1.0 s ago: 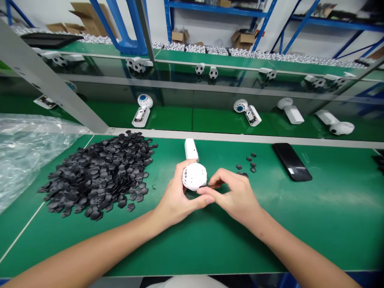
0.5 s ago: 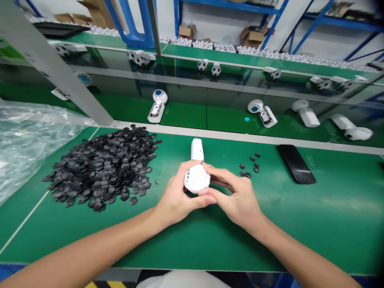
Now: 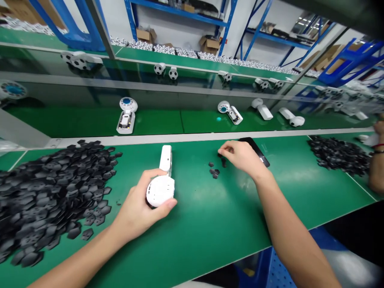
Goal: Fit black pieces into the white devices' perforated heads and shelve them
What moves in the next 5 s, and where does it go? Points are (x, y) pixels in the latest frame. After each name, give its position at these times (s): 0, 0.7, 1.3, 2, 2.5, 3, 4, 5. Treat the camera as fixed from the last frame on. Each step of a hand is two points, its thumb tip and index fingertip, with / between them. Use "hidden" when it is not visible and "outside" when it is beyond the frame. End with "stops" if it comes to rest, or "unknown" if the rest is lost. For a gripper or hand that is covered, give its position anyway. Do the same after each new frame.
white round-headed device: (162, 182) (150, 176) (150, 173) (156, 180) (158, 179) (144, 167) (170, 181) (200, 129)
black pentagon piece: (221, 154) (200, 159) (172, 194) (174, 196) hidden hidden hidden hidden
black pentagon piece: hidden hidden hidden hidden hidden (211, 166) hidden (196, 147)
left hand: (173, 197)/(165, 176) (173, 194)/(164, 174) (180, 205)/(175, 181) (179, 206)/(174, 193) (177, 198)/(177, 189) (169, 188)/(163, 166) (185, 208)/(178, 179) (200, 148)/(192, 139)
right hand: (219, 150)/(220, 153) (201, 161)/(202, 161) (167, 199)/(179, 199) (167, 206)/(180, 206) (183, 185)/(192, 192) (213, 171)/(216, 173) (170, 201)/(170, 193) (203, 152)/(202, 160)

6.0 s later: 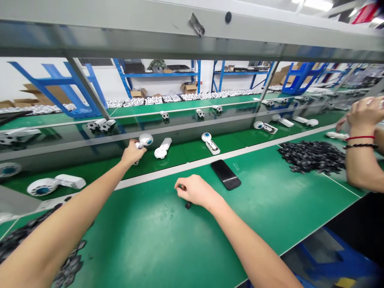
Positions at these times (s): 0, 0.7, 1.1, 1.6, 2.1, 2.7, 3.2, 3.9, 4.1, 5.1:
white round-headed device: (143, 144) (138, 229) (140, 238) (138, 242) (138, 246) (139, 246) (134, 247) (136, 229) (135, 227) (143, 223)
black pentagon piece: (182, 187) (156, 202) (143, 222) (145, 218) (147, 222) (149, 226) hidden hidden hidden hidden
black pentagon piece: hidden hidden hidden hidden hidden hidden (186, 205) (136, 242) (136, 238) (129, 238)
left hand: (150, 147)/(140, 144) (123, 209)/(146, 227) (138, 211)/(151, 220) (131, 209)/(144, 216) (137, 210)/(147, 216) (142, 213)/(152, 215) (143, 223)/(149, 212) (133, 247)/(120, 212) (140, 250)/(122, 210) (148, 255)/(140, 209)
right hand: (181, 190)/(176, 192) (154, 204)/(160, 209) (143, 224)/(149, 228) (144, 223)/(154, 226) (143, 223)/(141, 200) (176, 206)/(183, 211) (184, 204)/(196, 211) (138, 239)/(143, 253) (136, 238)/(140, 253) (132, 244)/(144, 211)

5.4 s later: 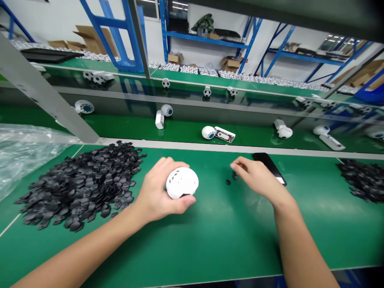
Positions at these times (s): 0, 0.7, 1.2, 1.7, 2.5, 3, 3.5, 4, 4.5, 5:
white round-headed device: (182, 183) (181, 171) (184, 173) (186, 174) (188, 172) (178, 169) (178, 167) (179, 165) (185, 164) (188, 170)
black pentagon piece: hidden hidden (199, 187) (193, 188) (194, 183) (185, 179) (177, 174) hidden hidden hidden
black pentagon piece: hidden hidden (233, 164) (233, 164) (233, 164) (237, 163) (240, 162) (202, 177) (193, 188) (193, 190)
left hand: (196, 199)/(187, 172) (191, 186)/(182, 160) (194, 188)/(186, 163) (200, 202)/(188, 166) (188, 179)/(191, 165) (185, 178)/(182, 164) (169, 162)/(179, 161) (187, 182)/(182, 167) (198, 201)/(196, 176) (200, 201)/(196, 186)
right hand: (232, 165)/(233, 171) (236, 163)/(237, 169) (201, 194)/(197, 184) (192, 191)/(198, 194) (200, 179)/(200, 188) (238, 156)/(234, 158) (241, 162)/(240, 164) (203, 179)/(206, 179) (191, 190)/(197, 193) (190, 197)/(201, 199)

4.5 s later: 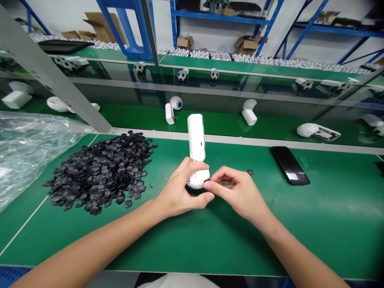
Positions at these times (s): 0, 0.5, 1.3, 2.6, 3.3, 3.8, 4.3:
white round-headed device: (197, 156) (203, 162) (205, 169) (208, 165) (207, 169) (223, 145) (219, 115)
black pentagon piece: hidden (244, 175) (236, 173) (209, 183) (213, 171) (215, 164) hidden
left hand: (211, 195)/(209, 169) (213, 195)/(209, 179) (212, 191)/(209, 179) (212, 194)/(209, 172) (214, 194)/(207, 175) (219, 172)/(211, 159) (205, 118)/(194, 111)
right hand: (204, 184)/(209, 187) (202, 190)/(214, 192) (235, 172)/(235, 178) (210, 187)/(211, 187) (203, 187)/(202, 189) (217, 171)/(220, 177) (246, 173)/(249, 175)

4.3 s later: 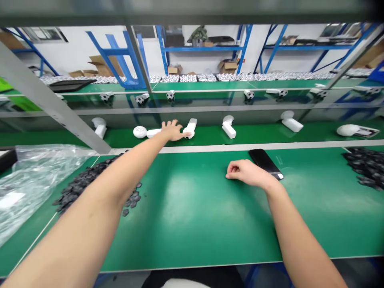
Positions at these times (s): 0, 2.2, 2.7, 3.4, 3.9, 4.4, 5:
white round-headed device: hidden hidden hidden (189, 226) (172, 187) (179, 193) (180, 194)
right hand: (227, 175)/(231, 177) (189, 158)/(196, 164) (223, 149)/(224, 159) (208, 172)/(207, 170) (199, 169)/(200, 173) (184, 182)/(187, 186) (186, 180)/(195, 184)

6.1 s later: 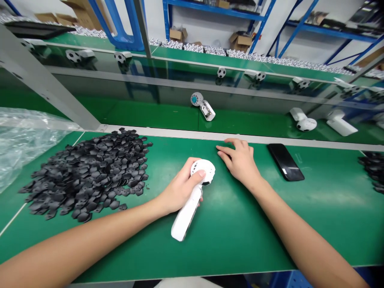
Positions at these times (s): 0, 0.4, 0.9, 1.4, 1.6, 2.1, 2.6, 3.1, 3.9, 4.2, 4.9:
white round-headed device: (194, 196) (194, 196) (191, 182) (203, 166) (204, 166) (208, 170) (209, 170) (209, 170) (203, 165) (193, 156) (201, 159)
black pentagon piece: hidden (221, 159) (218, 163) (219, 175) (216, 176) (219, 179) hidden hidden hidden hidden hidden
black pentagon piece: hidden hidden hidden hidden hidden hidden hidden hidden (239, 149) (228, 155) (209, 173)
left hand: (205, 171)/(205, 166) (204, 170)/(205, 166) (195, 162)/(196, 151) (208, 178)/(203, 148) (210, 178)/(205, 148) (226, 196)/(210, 152) (224, 196)/(213, 154) (224, 193)/(214, 156) (211, 182)/(206, 148) (205, 171)/(194, 144) (212, 190)/(201, 150)
right hand: (222, 151)/(218, 146) (220, 156)/(216, 156) (221, 163)/(219, 163) (220, 176)/(222, 182) (216, 179)/(220, 184) (210, 183)/(224, 177) (210, 183)/(215, 156) (214, 180)/(214, 158) (240, 149)/(239, 149) (231, 159)/(227, 155) (208, 176)/(213, 180)

